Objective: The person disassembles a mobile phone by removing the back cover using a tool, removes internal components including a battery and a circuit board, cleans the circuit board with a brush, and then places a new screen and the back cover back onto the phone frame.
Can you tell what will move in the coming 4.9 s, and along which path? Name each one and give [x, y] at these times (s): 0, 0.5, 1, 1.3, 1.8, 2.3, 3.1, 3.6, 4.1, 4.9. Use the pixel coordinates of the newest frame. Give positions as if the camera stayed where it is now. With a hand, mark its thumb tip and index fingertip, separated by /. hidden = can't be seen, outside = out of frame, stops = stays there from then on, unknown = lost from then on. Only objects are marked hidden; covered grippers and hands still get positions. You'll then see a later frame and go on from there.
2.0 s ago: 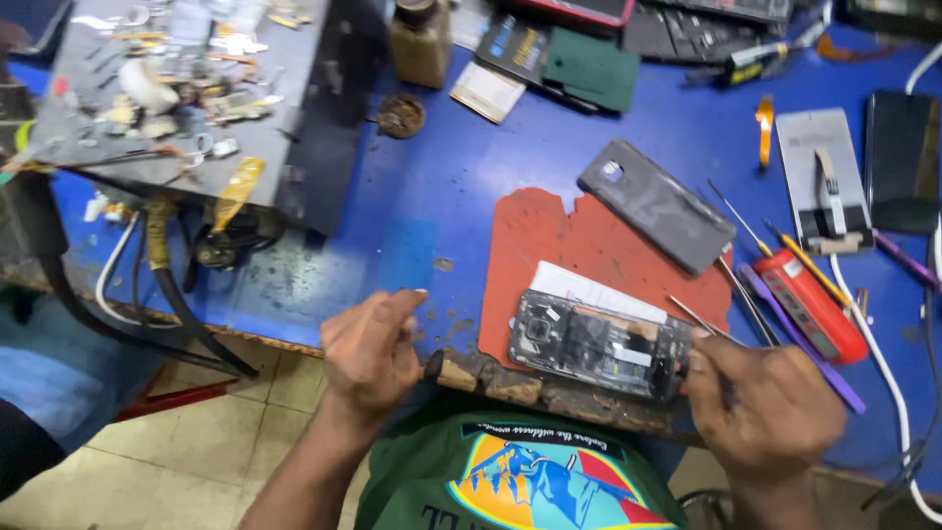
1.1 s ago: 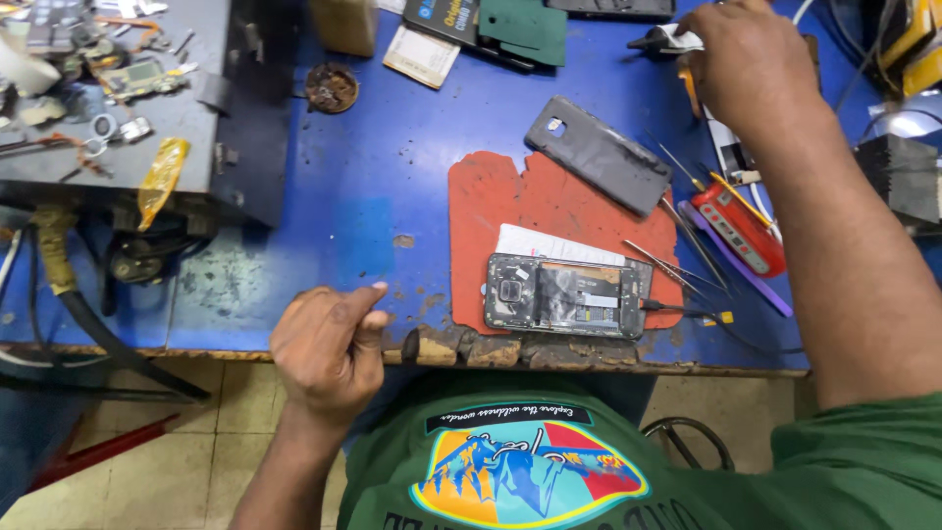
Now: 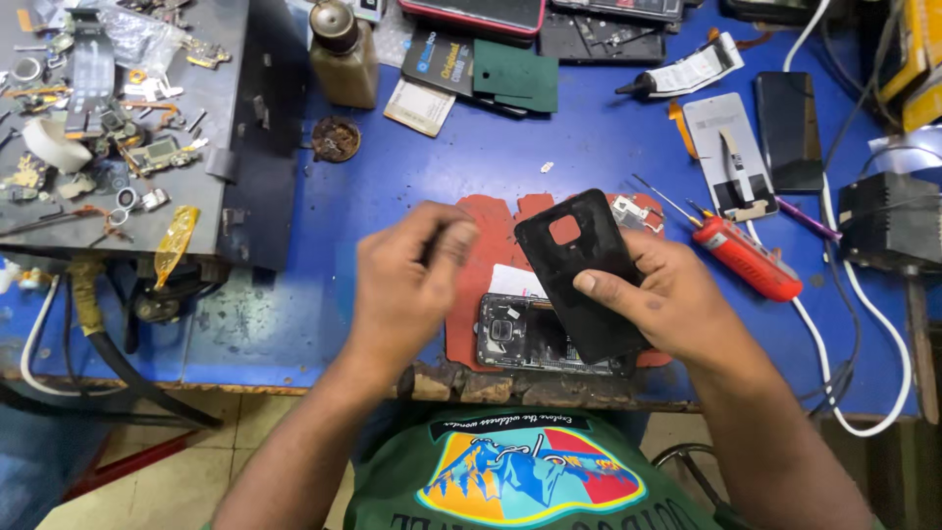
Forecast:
black phone back cover: [583, 275] [585, 279] [562, 293] [568, 300] [499, 254] [515, 270] [517, 276] [513, 272] [512, 271] [423, 365]
red rotary glue remover tool: [746, 258] [746, 258] [746, 258] [746, 258] [736, 255] [593, 292] [591, 287] [566, 305] [565, 311] [610, 295]
left hand: [470, 228]/[462, 228] [434, 232]/[440, 208] [496, 257]/[491, 274] [497, 263]/[495, 270] [434, 236]/[437, 214] [484, 262]/[489, 218] [481, 261]/[496, 205] [482, 258]/[498, 207] [483, 265]/[495, 207] [477, 309]/[472, 317]
right hand: [583, 283]/[571, 261] [587, 283]/[570, 259] [565, 300]/[547, 281] [561, 310]/[543, 286] [712, 259]/[734, 210] [569, 302]/[599, 264] [568, 295]/[605, 265] [550, 315]/[574, 282] [549, 322]/[573, 290] [618, 305]/[622, 278]

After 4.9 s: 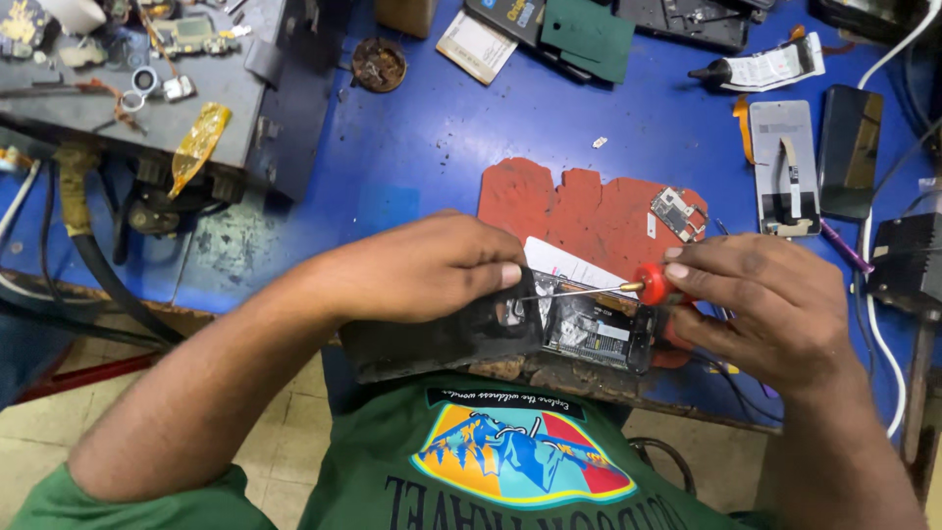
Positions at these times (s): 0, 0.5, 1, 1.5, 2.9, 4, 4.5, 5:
red rotary glue remover tool: [667, 289] [635, 292] [638, 293] [626, 301] [623, 311] [619, 316] stops
left hand: [517, 279]/[505, 286] [515, 287]/[505, 295] [519, 290]/[510, 306] [521, 291]/[504, 300] [514, 278]/[503, 289] [513, 270]/[507, 286] [509, 265]/[491, 275] [509, 259]/[494, 265]
right hand: [666, 301]/[685, 273] [643, 291]/[655, 279] [641, 295]/[656, 280] [632, 295]/[638, 283] [630, 313]/[637, 297] [630, 318]/[634, 300] stops

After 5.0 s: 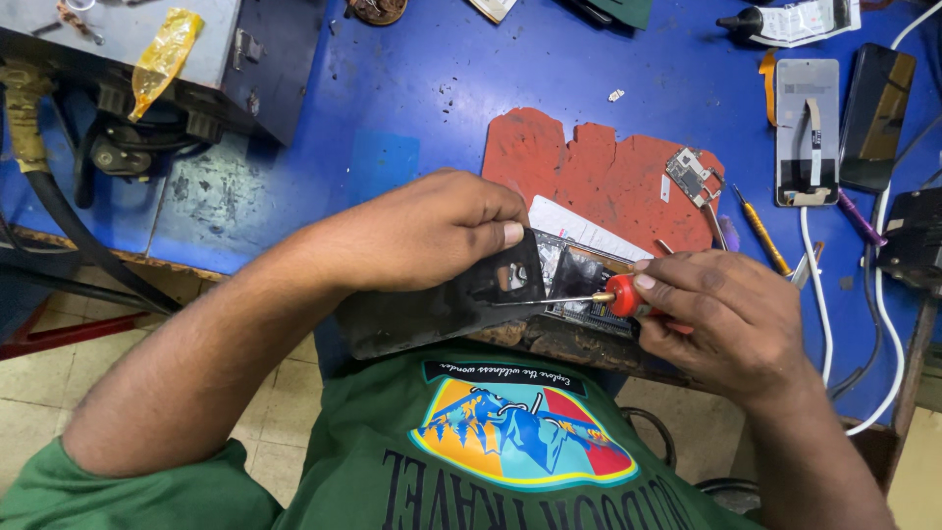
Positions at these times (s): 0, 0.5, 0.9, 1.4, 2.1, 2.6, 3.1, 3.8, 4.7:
black phone back cover: [439, 300] [445, 295] [453, 290] [519, 192] [448, 300] [443, 304] [443, 298] stops
red rotary glue remover tool: [637, 299] [629, 301] [624, 300] [677, 279] [650, 278] [629, 286] [623, 286] [613, 290] [656, 278]
left hand: [521, 233]/[502, 240] [521, 219]/[511, 234] [524, 212]/[510, 223] [491, 143]/[515, 107] [490, 290]/[543, 242] [487, 297]/[540, 256] [484, 285]/[537, 243] [490, 281]/[538, 223] [479, 280]/[527, 223]
right hand: [639, 301]/[650, 285] [633, 302]/[641, 289] [633, 299]/[640, 291] [659, 290]/[704, 246] [652, 271]/[669, 268] [633, 288]/[650, 283] [626, 280]/[639, 280] [615, 293]/[627, 288] [660, 280]/[684, 281]

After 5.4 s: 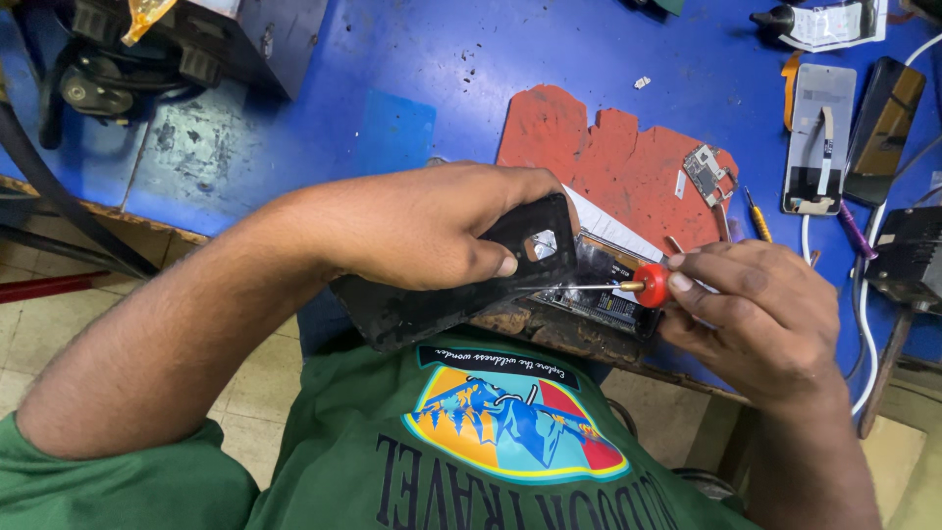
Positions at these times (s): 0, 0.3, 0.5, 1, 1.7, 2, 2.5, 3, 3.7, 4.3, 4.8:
black phone back cover: [455, 283] [456, 282] [454, 282] [455, 282] [453, 282] [452, 281] [481, 168] [571, 106] [545, 216] stops
red rotary glue remover tool: [662, 287] [660, 287] [673, 283] [668, 285] [647, 287] [633, 290] [689, 280] [578, 312] [690, 256] [665, 260] [647, 265]
left hand: [502, 268]/[556, 218] [503, 267]/[556, 219] [501, 267]/[554, 217] [501, 269]/[557, 215] [502, 267]/[554, 216] [504, 268]/[555, 222] [505, 136]/[517, 59] [555, 194]/[585, 136] [492, 250]/[522, 239] [496, 249]/[525, 236] [499, 248]/[528, 232]
right hand: [667, 276]/[686, 293] [665, 268]/[686, 293] [663, 290]/[702, 288] [660, 284]/[697, 293] [656, 275]/[669, 289] [637, 276]/[650, 290] [647, 282]/[708, 256] [577, 328]/[594, 273] [688, 247]/[727, 261] [662, 248]/[697, 268] [654, 246]/[672, 267]

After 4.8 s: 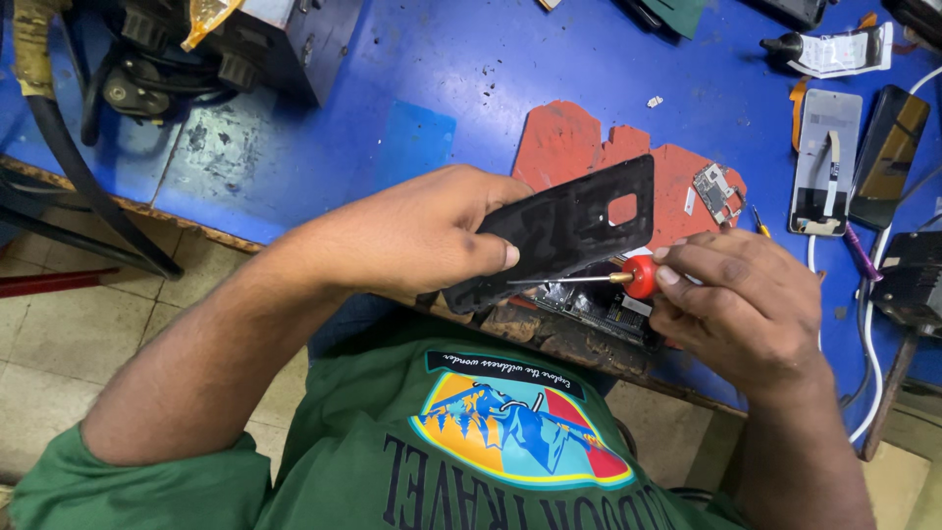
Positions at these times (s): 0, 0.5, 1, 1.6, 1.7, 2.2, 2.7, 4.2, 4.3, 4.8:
black phone back cover: [552, 231] [551, 228] [554, 215] [503, 75] [511, 81] [488, 76] [670, 263] [598, 214] stops
red rotary glue remover tool: [649, 280] [629, 282] [612, 287] [656, 293] [641, 286] [615, 304] [844, 437] [793, 325] stops
black and white glue tube: [842, 52] [842, 52] [842, 52] [842, 52] [842, 52] [842, 52] [842, 52] [842, 52] [842, 52] [816, 100]
black glue tube cap: [774, 44] [774, 44] [774, 44] [774, 44] [774, 44] [774, 44] [774, 44] [774, 44] [774, 44] [764, 75]
left hand: [506, 260]/[535, 246] [509, 260]/[534, 246] [509, 251]/[544, 234] [504, 137]/[528, 77] [522, 150]/[545, 78] [532, 156]/[550, 82] [655, 282]/[662, 274] [434, 213]/[440, 216] [456, 217]/[471, 200] [530, 201]/[555, 181]
right hand: [656, 262]/[673, 282] [630, 267]/[653, 287] [619, 277]/[631, 286] [633, 293]/[680, 269] [619, 287]/[665, 269] [598, 303]/[639, 290] [808, 402]/[860, 398] outside outside [842, 93]/[877, 72]

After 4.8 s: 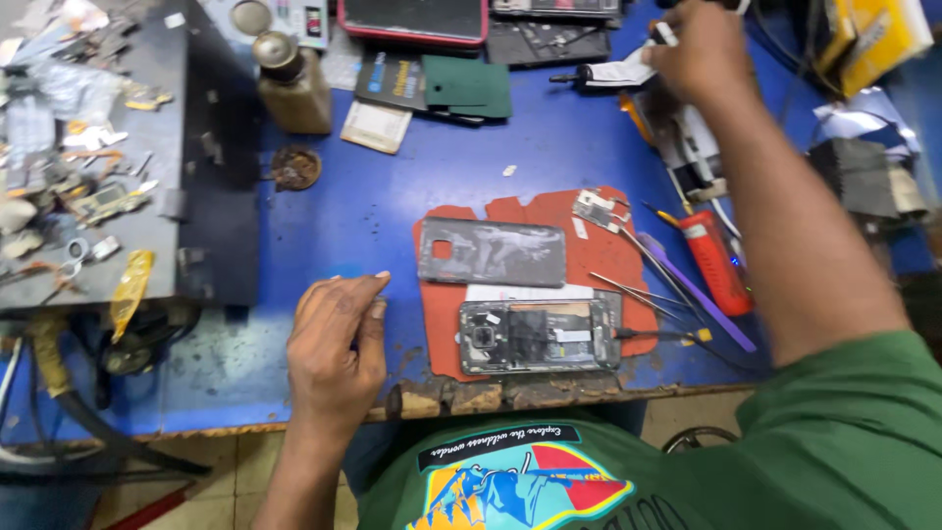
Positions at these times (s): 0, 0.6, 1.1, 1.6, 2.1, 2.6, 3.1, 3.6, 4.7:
black and white glue tube: [626, 69] [540, 316] [512, 326] [513, 326] [512, 329] [528, 309] [556, 223] [453, 249] [440, 233]
black glue tube cap: [564, 78] [501, 364] [489, 363] [477, 362] [466, 346] [454, 330] [426, 320] hidden hidden
left hand: [378, 297]/[382, 277] [534, 365]/[517, 289] [484, 368]/[458, 331] [497, 373]/[471, 344] [492, 382]/[485, 344] [455, 342]/[433, 319] [414, 330]/[406, 318] [452, 337]/[447, 315] [452, 334]/[446, 320]
right hand: [645, 52]/[663, 21] [572, 295]/[556, 228] [521, 321]/[505, 292] [519, 315]/[524, 260] [525, 344]/[522, 282] [536, 314]/[527, 288] [556, 226]/[559, 210] [454, 250]/[446, 234] [462, 219]/[441, 219]

